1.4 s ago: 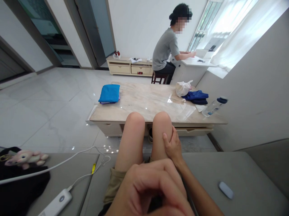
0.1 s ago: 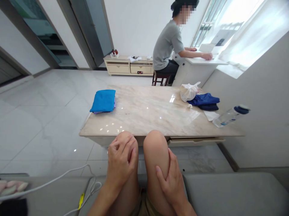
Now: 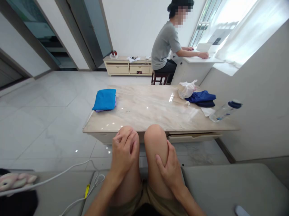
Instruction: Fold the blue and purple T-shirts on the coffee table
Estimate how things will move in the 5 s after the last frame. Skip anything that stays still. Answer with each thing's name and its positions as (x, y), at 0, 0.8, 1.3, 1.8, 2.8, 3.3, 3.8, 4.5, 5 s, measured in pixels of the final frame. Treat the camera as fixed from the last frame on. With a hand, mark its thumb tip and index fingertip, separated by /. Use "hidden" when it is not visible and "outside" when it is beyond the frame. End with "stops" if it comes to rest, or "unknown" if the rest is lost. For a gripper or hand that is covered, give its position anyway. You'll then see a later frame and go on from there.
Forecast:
bright blue T-shirt with PEAK logo: (105, 100) (105, 100) (105, 100) (105, 100) (105, 100) (105, 100) (107, 98) (147, 119) (136, 121)
left hand: (133, 143)/(137, 132) (134, 165)/(139, 153) (133, 164)/(138, 153) (133, 164)/(138, 152) (117, 136)/(118, 133) (107, 106)/(103, 103) (107, 102)/(106, 103) (138, 99)/(135, 102) (133, 97)/(133, 98)
right hand: (158, 155)/(167, 141) (161, 153)/(169, 140) (162, 153)/(170, 140) (164, 153)/(172, 140) (162, 150)/(169, 135) (160, 144)/(167, 129) (165, 141)/(171, 127) (153, 133)/(153, 129) (135, 110)/(136, 108)

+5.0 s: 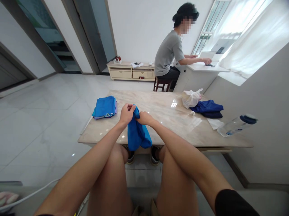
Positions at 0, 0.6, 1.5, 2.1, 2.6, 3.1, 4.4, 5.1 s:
bright blue T-shirt with PEAK logo: (137, 132) (150, 121) (147, 117) (145, 126) (146, 105) (141, 112) (143, 120) (151, 123)
left hand: (135, 106)/(134, 106) (148, 116)/(145, 117) (137, 99)/(138, 106) (134, 114)/(133, 114) (107, 97)/(110, 98) (110, 98)/(106, 99) (130, 110)/(127, 107) (144, 122)/(142, 122)
right hand: (136, 120)/(138, 118) (152, 103)/(155, 109) unknown

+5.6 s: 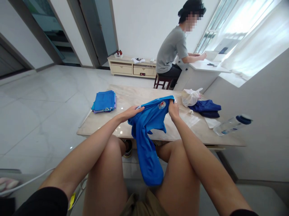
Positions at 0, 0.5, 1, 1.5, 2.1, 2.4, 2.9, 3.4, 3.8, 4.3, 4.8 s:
bright blue T-shirt with PEAK logo: (146, 129) (147, 121) (145, 126) (145, 127) (144, 127) (144, 126) (146, 127) (147, 127) (150, 125) (148, 120) (149, 128)
left hand: (147, 109)/(146, 112) (136, 107)/(136, 106) (138, 114)/(135, 115) (127, 106)/(131, 105) (125, 104)/(125, 109) (125, 102)/(124, 109) (123, 112)/(119, 114) (111, 101)/(106, 105) (108, 102)/(104, 107) (123, 104)/(119, 105) (131, 127)/(129, 121)
right hand: (169, 98)/(165, 103) (165, 100)/(163, 104) (168, 108)/(163, 102) (166, 112)/(161, 110) (165, 111)/(164, 109) (166, 107)/(165, 109) (175, 100)/(174, 102) (179, 105)/(187, 106) (196, 99)/(194, 102) (173, 97)/(175, 97) (166, 125)/(168, 120)

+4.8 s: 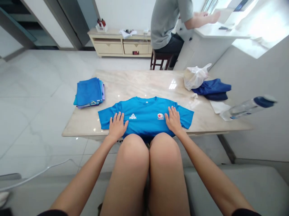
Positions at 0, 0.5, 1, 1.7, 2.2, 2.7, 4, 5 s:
bright blue T-shirt with PEAK logo: (146, 120) (143, 121) (144, 117) (145, 113) (146, 111) (145, 105) (144, 109) (143, 110)
right hand: (165, 115)/(167, 108) (166, 116)/(168, 110) (169, 100)/(174, 96) (168, 87)/(171, 83) (166, 78)/(169, 76) (175, 115)/(172, 113) (180, 123)/(176, 119) (175, 92)/(175, 92)

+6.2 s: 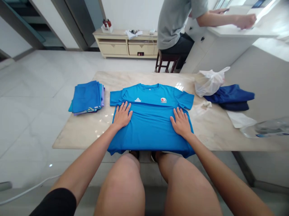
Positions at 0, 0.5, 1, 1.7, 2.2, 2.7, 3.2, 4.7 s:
bright blue T-shirt with PEAK logo: (151, 120) (150, 109) (151, 103) (150, 113) (149, 115) (149, 116) (147, 121) (148, 127)
left hand: (132, 111)/(131, 104) (134, 93)/(133, 87) (133, 106)/(132, 98) (125, 136)/(124, 125) (125, 124)/(125, 115) (127, 131)/(127, 120) (122, 146)/(122, 133) (131, 126)/(131, 116)
right hand: (171, 117)/(173, 109) (168, 96)/(171, 91) (171, 109)/(169, 102) (179, 145)/(180, 132) (178, 124)/(177, 116) (174, 131)/(177, 121) (180, 149)/(179, 138) (168, 123)/(169, 114)

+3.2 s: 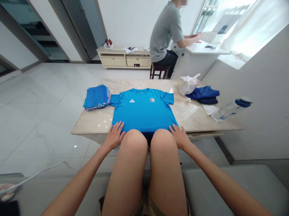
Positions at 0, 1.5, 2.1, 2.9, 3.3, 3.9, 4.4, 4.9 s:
bright blue T-shirt with PEAK logo: (143, 112) (144, 118) (145, 117) (145, 119) (145, 119) (145, 122) (144, 120) (141, 118)
left hand: (124, 131)/(124, 123) (131, 117)/(130, 111) (132, 117)/(132, 111) (133, 117)/(134, 111) (133, 118)/(134, 112) (125, 118)/(126, 113) stops
right hand: (169, 132)/(168, 125) (159, 114)/(159, 108) (157, 116)/(158, 110) (155, 118)/(155, 111) (156, 118)/(156, 112) (177, 111)/(180, 113) (175, 104)/(176, 104) (166, 101)/(164, 102)

